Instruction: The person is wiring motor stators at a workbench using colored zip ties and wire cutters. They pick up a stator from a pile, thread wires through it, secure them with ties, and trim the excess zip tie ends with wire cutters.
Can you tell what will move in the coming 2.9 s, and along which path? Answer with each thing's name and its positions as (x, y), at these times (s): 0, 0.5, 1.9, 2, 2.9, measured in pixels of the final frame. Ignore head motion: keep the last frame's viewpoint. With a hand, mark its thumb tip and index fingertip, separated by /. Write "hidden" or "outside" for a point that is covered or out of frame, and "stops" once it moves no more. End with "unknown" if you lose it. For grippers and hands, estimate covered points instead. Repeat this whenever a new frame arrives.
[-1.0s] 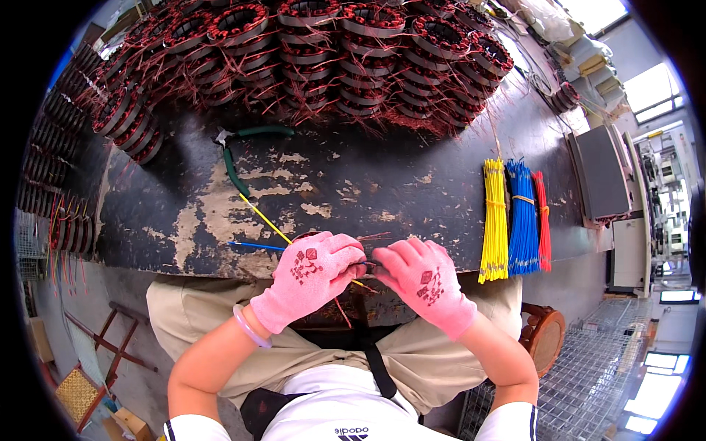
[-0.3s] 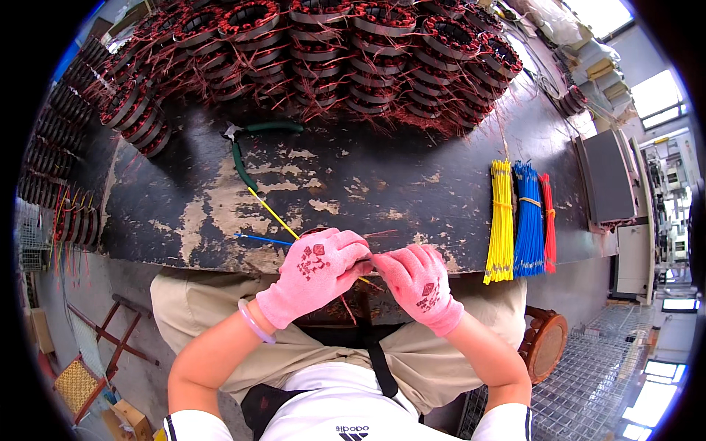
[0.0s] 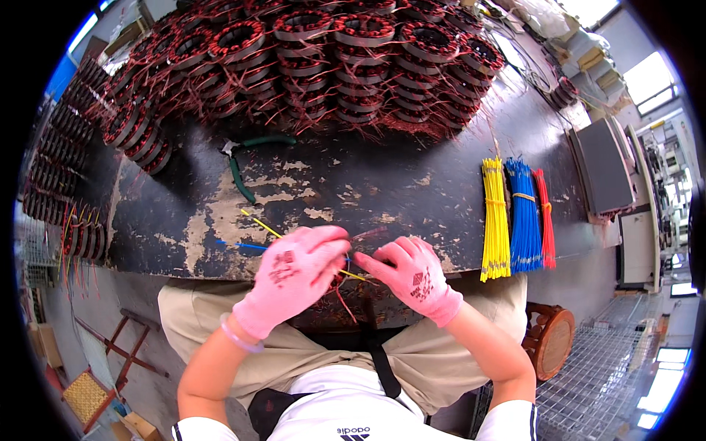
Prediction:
single red wire: hidden hidden (426, 215) (337, 271) (296, 249)
single blue wire: (265, 248) (299, 258) (262, 262) (262, 262) (302, 257)
left hand: (340, 260)/(347, 246) (323, 251)/(337, 228) (421, 286)/(437, 250) (403, 290)/(426, 277) (343, 251)/(345, 238)
right hand: (377, 271)/(359, 259) (500, 245)/(502, 254) (488, 299)/(507, 297) (430, 307)/(441, 289) (377, 257)/(373, 246)

